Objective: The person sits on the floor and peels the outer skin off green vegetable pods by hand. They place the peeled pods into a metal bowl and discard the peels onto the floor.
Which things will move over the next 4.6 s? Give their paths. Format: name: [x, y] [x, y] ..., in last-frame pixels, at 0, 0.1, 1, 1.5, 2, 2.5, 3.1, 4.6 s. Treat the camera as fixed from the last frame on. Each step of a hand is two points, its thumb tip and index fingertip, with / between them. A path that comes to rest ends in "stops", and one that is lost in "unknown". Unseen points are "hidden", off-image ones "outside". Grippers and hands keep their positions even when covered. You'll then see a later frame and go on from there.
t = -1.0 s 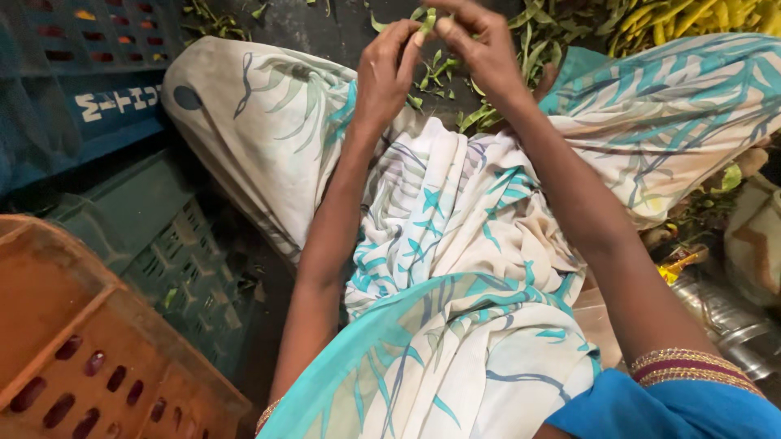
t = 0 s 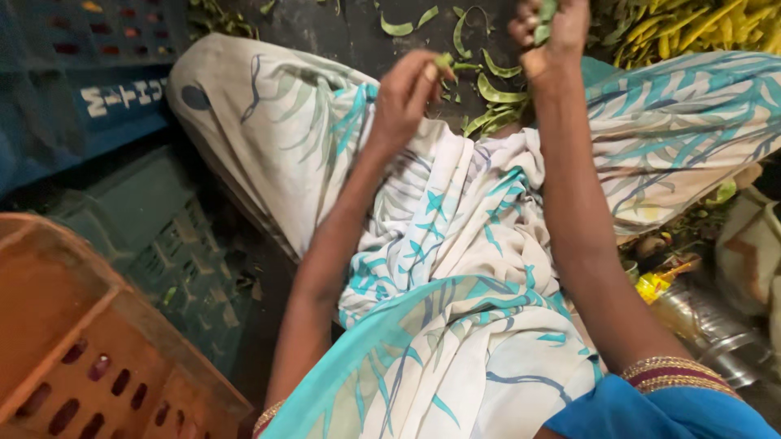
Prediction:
green bean pod: [544, 19] [510, 43] [495, 42] [486, 42] hidden hidden hidden hidden
green bean pod: hidden hidden hidden hidden hidden hidden outside [401, 21]
small green pod peel: [445, 62] [437, 44] hidden hidden hidden hidden hidden hidden
left hand: [439, 73]/[450, 73] [427, 54]/[438, 59] [426, 78]/[421, 69] [411, 21]/outside outside outside outside [391, 30]/outside
right hand: outside [516, 9]/[508, 17] [436, 102]/[437, 80] [496, 4]/[487, 4] outside outside outside outside

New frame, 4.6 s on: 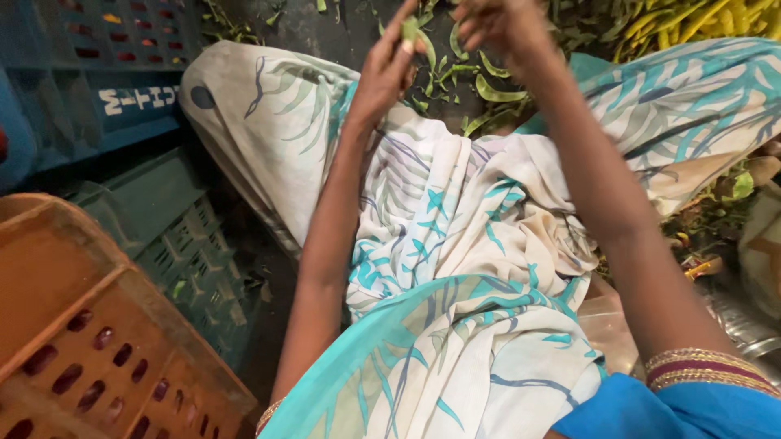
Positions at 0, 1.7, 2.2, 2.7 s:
green bean pod: [410, 29] [481, 28] [457, 34] [433, 41]
left hand: [401, 38]/[401, 10] [388, 30]/[390, 6] [379, 23]/[379, 21] [406, 40]/[403, 30]
right hand: outside/[459, 7] outside/[465, 3] [426, 39]/[437, 29] [425, 49]/[432, 34]

